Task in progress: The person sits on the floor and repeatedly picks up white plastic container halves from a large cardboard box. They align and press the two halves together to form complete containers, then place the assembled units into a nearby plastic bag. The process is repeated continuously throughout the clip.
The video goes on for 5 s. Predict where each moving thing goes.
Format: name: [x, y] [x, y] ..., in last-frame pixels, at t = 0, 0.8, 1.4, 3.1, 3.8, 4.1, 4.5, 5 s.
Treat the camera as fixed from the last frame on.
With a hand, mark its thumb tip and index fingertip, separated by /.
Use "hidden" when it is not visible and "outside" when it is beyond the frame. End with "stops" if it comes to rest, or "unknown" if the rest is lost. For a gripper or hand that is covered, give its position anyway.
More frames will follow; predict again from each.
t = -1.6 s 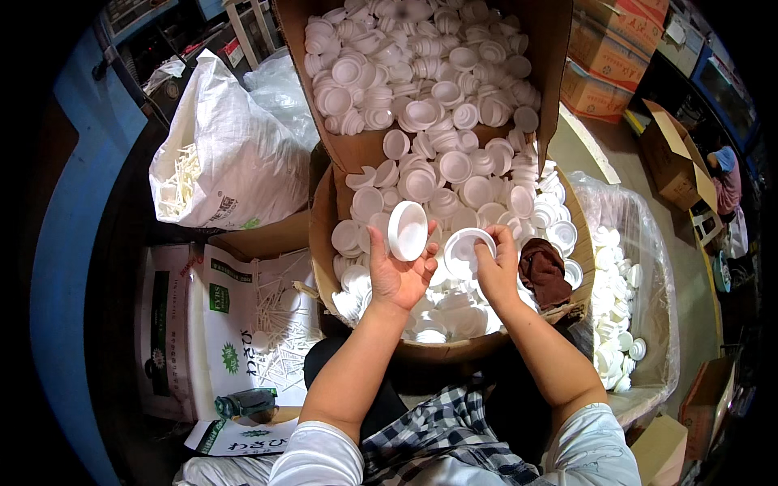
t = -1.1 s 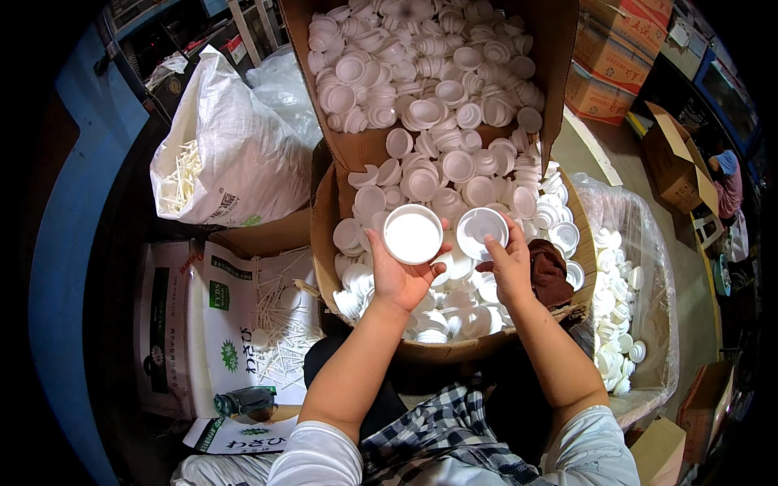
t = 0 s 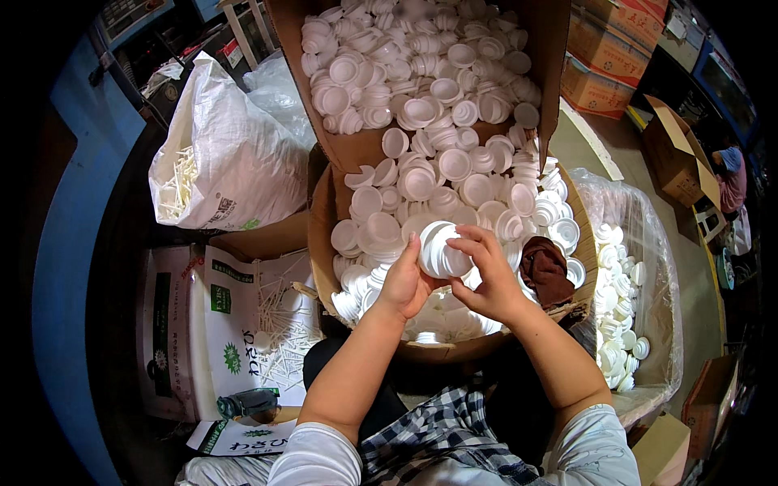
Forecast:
white plastic lid: [434, 249] [432, 256] [434, 253] [452, 261] hidden hidden hidden hidden
left hand: [411, 233]/[444, 231] [409, 232]/[443, 237] [431, 240]/[447, 235] [443, 244]/[431, 236] [402, 219]/[400, 217] [439, 256]/[434, 232] [423, 243]/[420, 232] [395, 225]/[419, 220]
right hand: [457, 279]/[453, 242] [461, 283]/[439, 249] [455, 285]/[445, 241] [482, 242]/[467, 245] [543, 216]/[509, 210] [435, 304]/[430, 279] [418, 306]/[422, 296] [453, 248]/[460, 242]

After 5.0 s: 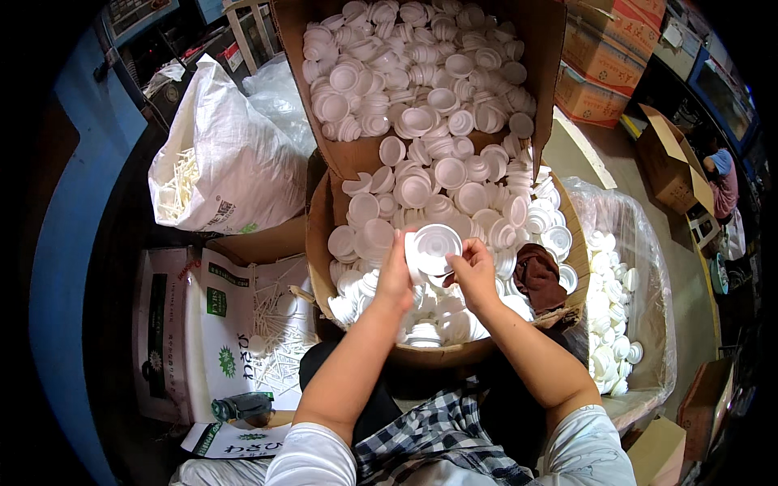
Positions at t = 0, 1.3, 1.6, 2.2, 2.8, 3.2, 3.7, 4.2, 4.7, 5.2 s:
white plastic lid: [416, 255] [432, 254] [431, 252] [438, 251] [453, 252] [471, 269] [524, 227] hidden hidden hidden
white ribbed plastic half: [436, 249] [461, 246] [457, 249] [446, 255] [458, 254] [472, 270] [528, 226] hidden hidden hidden
white plastic lid: hidden hidden hidden hidden hidden hidden [445, 269] [437, 262] [428, 255] [427, 251]
left hand: [393, 231]/[415, 227] [413, 245]/[422, 228] [408, 245]/[426, 226] [419, 253]/[428, 231] [457, 270]/[439, 240] [479, 289]/[462, 261] [421, 234]/[413, 226] [439, 277]/[445, 258] [412, 244]/[421, 234] [401, 239]/[427, 231]
right hand: [449, 254]/[455, 249] [464, 269]/[471, 238] [459, 274]/[469, 242] [443, 282]/[460, 252] [486, 242]/[475, 229] [505, 234]/[478, 247] [531, 223]/[510, 215] [473, 280]/[476, 271] [457, 266]/[457, 255] [485, 246]/[494, 216]

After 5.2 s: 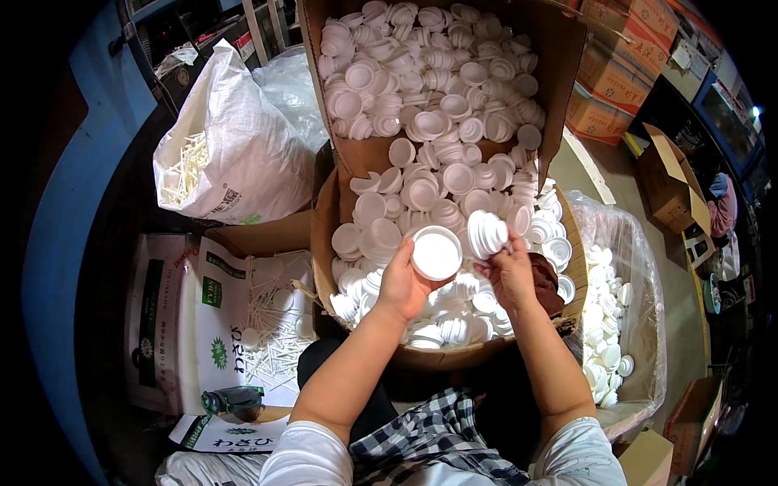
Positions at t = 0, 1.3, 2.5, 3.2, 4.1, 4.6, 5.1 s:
white plastic lid: [435, 253] [433, 254] [451, 256] [455, 260] [579, 241] hidden hidden
white ribbed plastic half: [486, 234] [472, 253] [459, 259] [459, 261] [581, 241] hidden hidden
left hand: [409, 239]/[435, 233] [406, 242]/[432, 230] [431, 258]/[442, 232] [464, 272]/[450, 237] [415, 233]/[414, 227] [423, 259]/[418, 231] [419, 235]/[438, 233]
right hand: [490, 252]/[500, 223] [472, 270]/[464, 245] [450, 284]/[486, 251] [476, 263]/[480, 240] [569, 235]/[552, 230] [469, 272]/[468, 263] [518, 241]/[506, 217]

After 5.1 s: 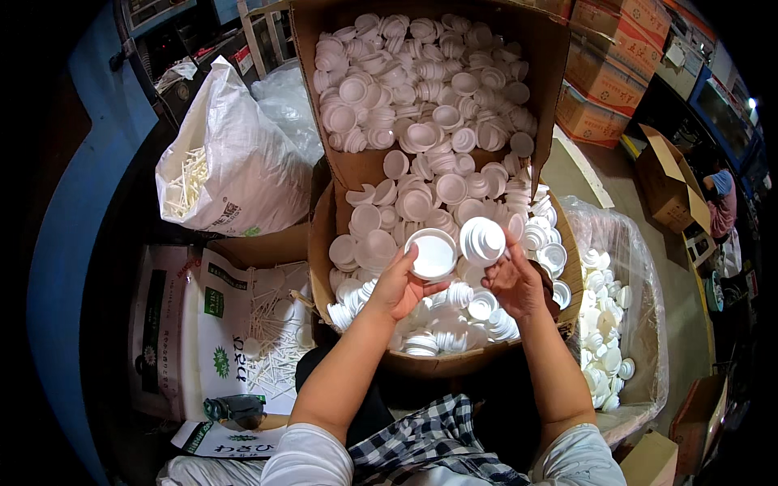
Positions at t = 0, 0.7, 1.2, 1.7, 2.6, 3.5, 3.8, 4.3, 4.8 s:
white plastic lid: [430, 254] [442, 270] [433, 275] [439, 274] [443, 273] [493, 284] [611, 228] hidden hidden
white ribbed plastic half: [481, 241] [478, 258] [470, 272] [451, 272] [449, 274] [494, 283] [611, 228] hidden hidden
left hand: [412, 244]/[431, 243] [405, 245]/[445, 247] [404, 245]/[446, 252] [419, 254]/[448, 256] [453, 275]/[451, 259] [497, 295]/[480, 270] [458, 261]/[447, 235] [275, 344]/[272, 343] [261, 348]/[257, 344]
right hand: [508, 248]/[497, 225] [494, 253]/[472, 245] [468, 296]/[475, 246] [456, 299]/[463, 258] [448, 303]/[459, 260] [513, 251]/[497, 264] [590, 236]/[577, 216] [513, 242]/[505, 242] [495, 271]/[495, 272]

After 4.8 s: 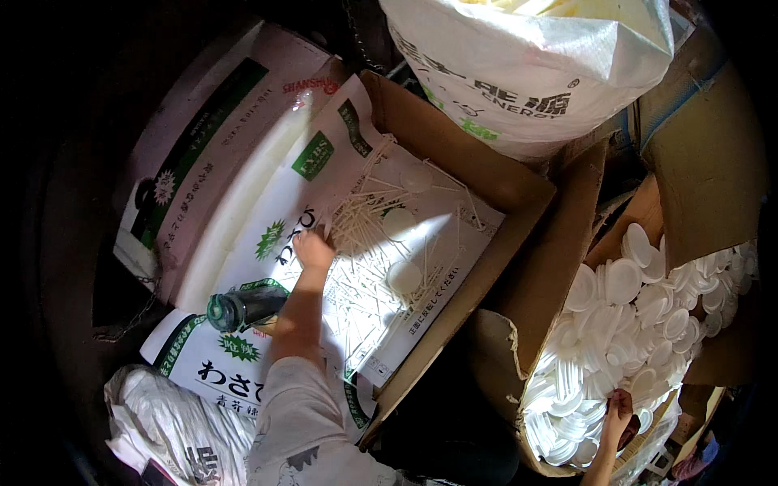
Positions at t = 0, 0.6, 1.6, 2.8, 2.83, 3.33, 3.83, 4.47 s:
white plastic lid: [323, 231] [420, 199] [400, 273] [458, 269] [500, 291] [646, 374] [634, 425] [634, 439]
white plastic lid: [405, 278] [405, 278] [399, 282] [436, 290] [462, 308] [601, 369] hidden hidden
white plastic lid: [399, 224] [421, 202] [401, 277] [471, 311] [508, 338] [602, 412] hidden hidden
white ribbed plastic half: hidden hidden hidden hidden hidden hidden [642, 417] [645, 433]
left hand: [331, 240]/[328, 230] [422, 212]/[412, 181] [403, 278]/[404, 265] [457, 321]/[432, 288] [487, 341]/[470, 308] [621, 378]/[644, 344] [631, 409]/[636, 390] [632, 408]/[642, 403]
right hand: [614, 395]/[613, 394] [613, 395]/[611, 395] [613, 397]/[617, 389] [639, 393]/[647, 382] [635, 393]/[644, 380] [627, 386]/[630, 381] [652, 416]/[656, 400] [638, 447]/[658, 416]

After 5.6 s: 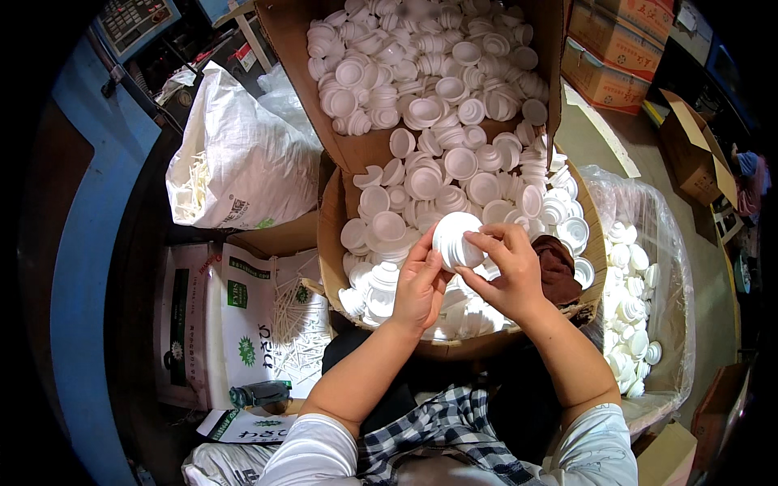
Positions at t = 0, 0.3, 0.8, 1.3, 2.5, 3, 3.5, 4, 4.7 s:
white plastic lid: [453, 242] [454, 240] [449, 245] [471, 258] hidden hidden hidden hidden hidden
white ribbed plastic half: [461, 242] [462, 240] [455, 245] [475, 257] hidden hidden hidden hidden hidden
white plastic lid: hidden hidden hidden hidden [429, 257] [419, 248] [455, 267] [455, 277] [443, 270]
white ribbed plastic half: hidden hidden hidden hidden hidden [522, 262] [506, 253] [510, 266] [501, 274]
left hand: [437, 251]/[440, 225] [436, 250]/[438, 224] [447, 257]/[435, 231] [477, 275]/[459, 245] [439, 274]/[429, 269] [421, 250]/[418, 238] [408, 244]/[456, 245] [420, 255]/[455, 252] [404, 241]/[453, 246]
right hand: [470, 268]/[473, 237] [470, 269]/[474, 237] [462, 275]/[465, 242] [497, 222]/[476, 234] [530, 283]/[529, 263] [531, 243]/[516, 245] [524, 250]/[507, 227] [513, 288]/[511, 236] [502, 301]/[505, 247]

